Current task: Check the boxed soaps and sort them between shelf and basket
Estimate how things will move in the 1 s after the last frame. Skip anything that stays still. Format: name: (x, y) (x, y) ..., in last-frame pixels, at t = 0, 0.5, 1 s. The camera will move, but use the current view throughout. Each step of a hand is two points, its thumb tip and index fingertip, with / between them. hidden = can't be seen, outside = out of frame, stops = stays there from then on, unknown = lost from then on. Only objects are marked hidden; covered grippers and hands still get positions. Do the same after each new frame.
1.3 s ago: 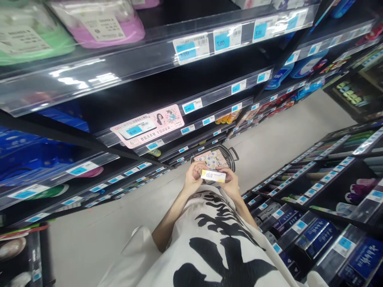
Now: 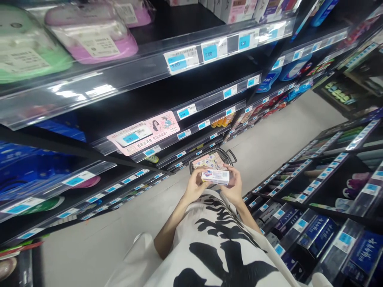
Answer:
white and yellow soap box: (215, 176) (215, 175) (201, 177)
right hand: (216, 182)/(227, 170) (219, 179)/(228, 170) (210, 184)/(216, 173)

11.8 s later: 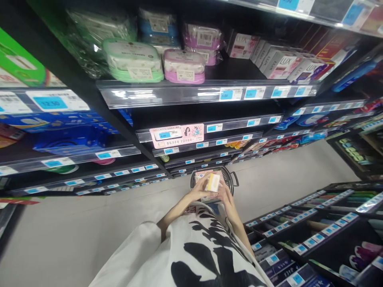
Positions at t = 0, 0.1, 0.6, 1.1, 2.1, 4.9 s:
white and yellow soap box: (212, 183) (220, 187) (226, 190) (220, 189) (212, 192) outside
right hand: (223, 190)/(218, 181) (230, 187)/(217, 181) (235, 186)/(217, 181) (228, 185)/(223, 178) (221, 187)/(217, 186) unknown

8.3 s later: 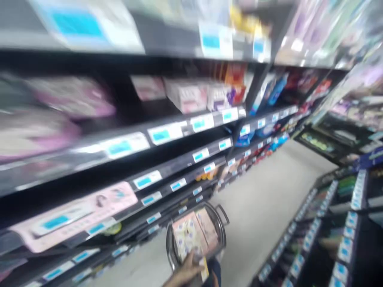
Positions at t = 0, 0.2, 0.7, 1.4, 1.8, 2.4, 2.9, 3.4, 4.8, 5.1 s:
white and yellow soap box: hidden hidden hidden (195, 251) (204, 253) (197, 261) (208, 266) (206, 271) (212, 270) (213, 267)

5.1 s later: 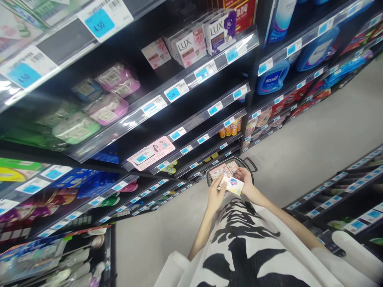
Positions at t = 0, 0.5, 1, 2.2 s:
white and yellow soap box: (232, 184) (230, 182) (224, 179) (206, 182)
left hand: (226, 183)/(224, 174) (236, 194)/(221, 174) (232, 190)/(214, 174) (204, 183)/(206, 180)
right hand: (237, 167)/(241, 172) (235, 168)/(239, 173) (233, 169)/(235, 171) (230, 170)/(232, 171)

